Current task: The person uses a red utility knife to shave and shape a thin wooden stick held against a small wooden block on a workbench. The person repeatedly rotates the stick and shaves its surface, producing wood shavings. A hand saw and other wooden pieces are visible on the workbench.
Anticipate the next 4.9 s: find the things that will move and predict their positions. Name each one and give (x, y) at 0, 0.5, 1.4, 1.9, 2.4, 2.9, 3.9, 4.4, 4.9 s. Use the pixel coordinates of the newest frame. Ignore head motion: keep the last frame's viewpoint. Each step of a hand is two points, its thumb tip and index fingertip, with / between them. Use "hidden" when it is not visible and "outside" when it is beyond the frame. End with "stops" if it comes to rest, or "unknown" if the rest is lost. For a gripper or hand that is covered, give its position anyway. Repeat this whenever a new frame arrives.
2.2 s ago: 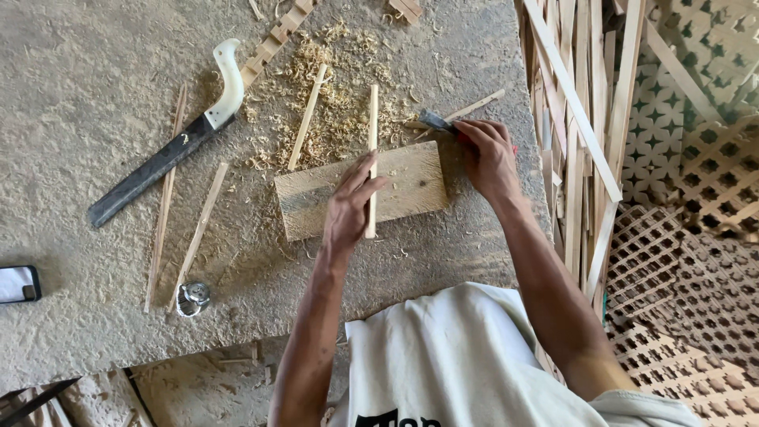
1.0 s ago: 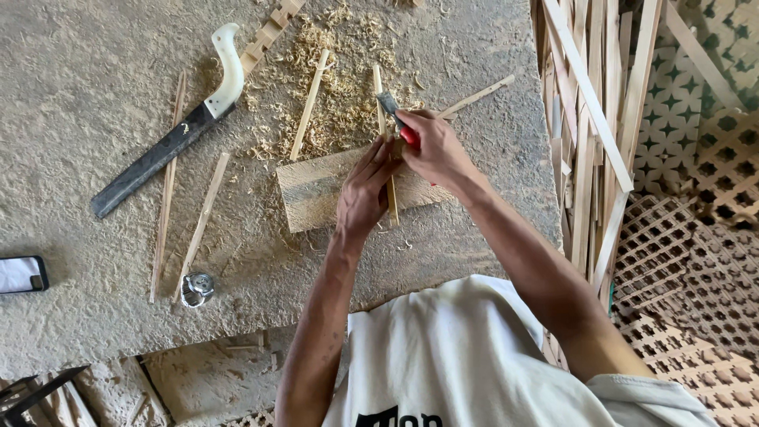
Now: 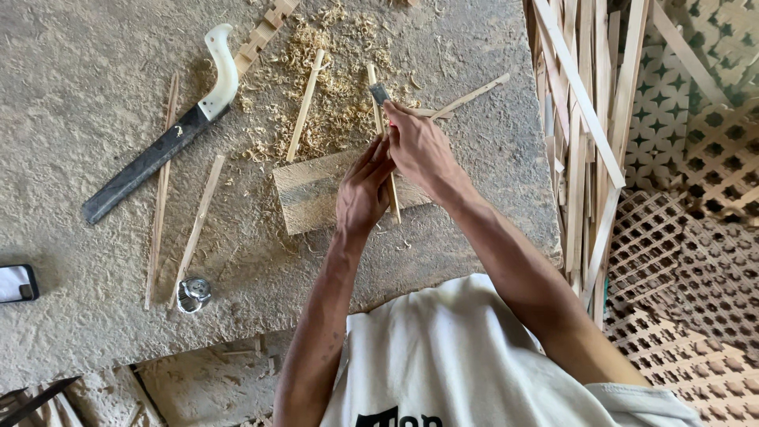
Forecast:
red utility knife: (388, 107) (389, 112) (385, 101) (388, 106) (388, 108) (395, 115) (394, 125) (391, 124) (390, 130)
left hand: (385, 170)/(403, 156) (384, 167)/(400, 160) (382, 171)/(398, 160) (385, 170)/(401, 159) (386, 167)/(400, 156) (385, 168)/(403, 161) (409, 181)/(406, 156) (409, 182)/(406, 153) (401, 182)/(398, 162)
right hand: (397, 131)/(387, 106) (397, 134)/(390, 111) (395, 123)/(385, 103) (397, 130)/(387, 112) (398, 127)/(387, 110) (395, 135)/(384, 107) (406, 146)/(397, 123) (407, 152)/(395, 132) (407, 162)/(393, 138)

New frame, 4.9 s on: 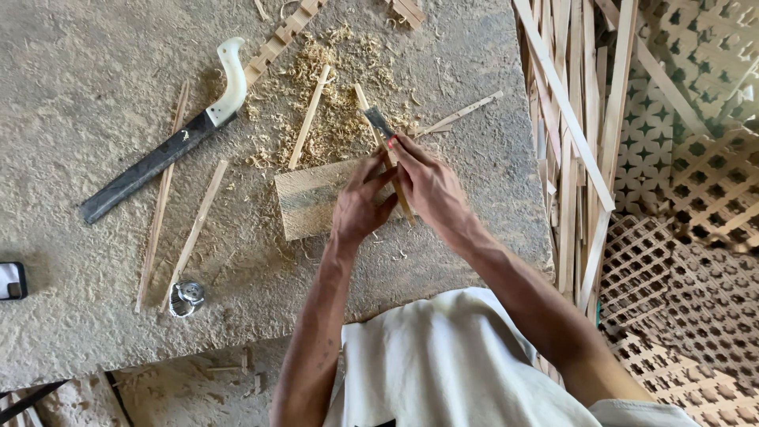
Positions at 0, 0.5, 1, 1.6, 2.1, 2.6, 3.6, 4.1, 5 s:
red utility knife: (390, 140) (390, 142) (390, 139) (388, 133) (382, 122) (380, 121) (382, 138) (371, 121) (387, 149)
right hand: (405, 171)/(392, 148) (403, 174)/(392, 152) (406, 175)/(393, 148) (401, 165)/(392, 138) (396, 160)/(385, 131) (384, 158)/(380, 134) (388, 167)/(382, 142) (379, 162)/(375, 137) (400, 174)/(385, 148)

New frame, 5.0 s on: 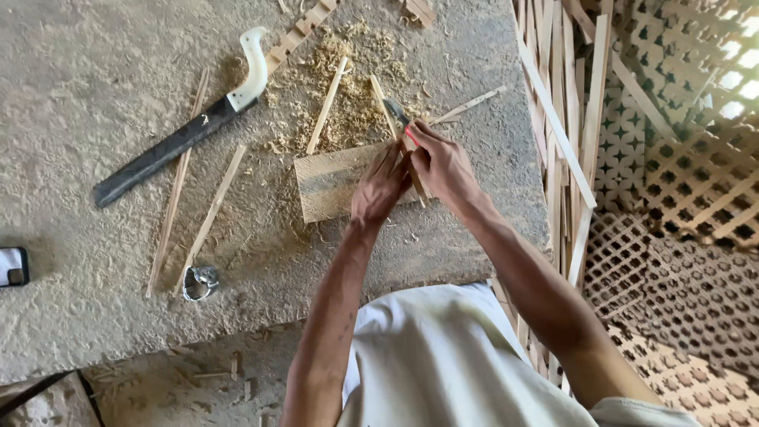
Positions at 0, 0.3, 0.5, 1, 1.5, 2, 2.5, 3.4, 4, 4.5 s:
red utility knife: (408, 129) (404, 125) (404, 121) (398, 108) (407, 132) (421, 153) (399, 128) (400, 119) (398, 117) (396, 111)
left hand: (421, 173)/(418, 154) (413, 173)/(409, 155) (412, 172)/(408, 153) (410, 175)/(405, 154) (411, 176)/(408, 154) (397, 166)/(401, 152) (394, 164)/(403, 154) (396, 161)/(400, 153) (397, 163)/(405, 150) (394, 165)/(405, 149)
right hand: (420, 153)/(406, 128) (415, 154)/(403, 131) (412, 148)/(401, 122) (403, 137)/(395, 108) (418, 162)/(406, 139) (429, 178)/(424, 148) (407, 148)/(400, 127) (407, 140)/(401, 119) (405, 142)/(398, 121) (402, 141)/(394, 122)

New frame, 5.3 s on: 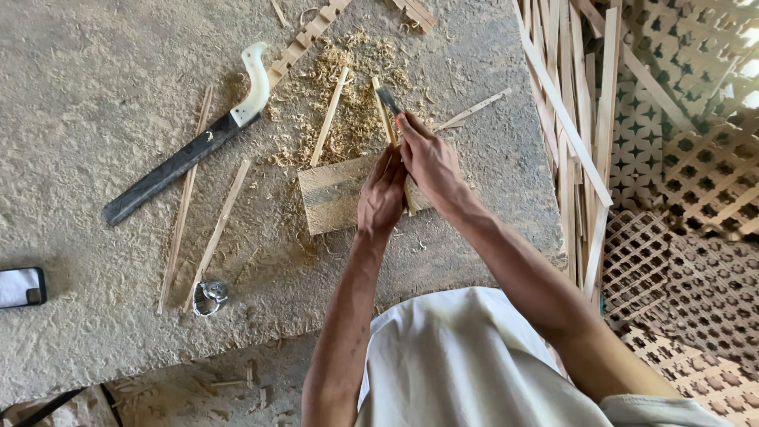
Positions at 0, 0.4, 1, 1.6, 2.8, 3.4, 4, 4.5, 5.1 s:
red utility knife: (397, 116) (393, 106) (392, 104) (399, 117) (395, 115) (405, 136) (403, 137) (405, 135) (401, 131)
left hand: (403, 173)/(410, 158) (398, 172)/(409, 158) (399, 171)/(410, 156) (399, 172)/(407, 161) (400, 172)/(409, 158) (412, 173)/(408, 157) (391, 164)/(385, 154) (393, 170)/(389, 153) (389, 170)/(391, 148)
right hand: (407, 144)/(399, 123) (403, 134)/(394, 112) (398, 132)/(390, 110) (408, 144)/(399, 121) (405, 139)/(393, 116) (416, 159)/(406, 136) (414, 162)/(401, 141) (415, 163)/(406, 142) (413, 161)/(402, 135)

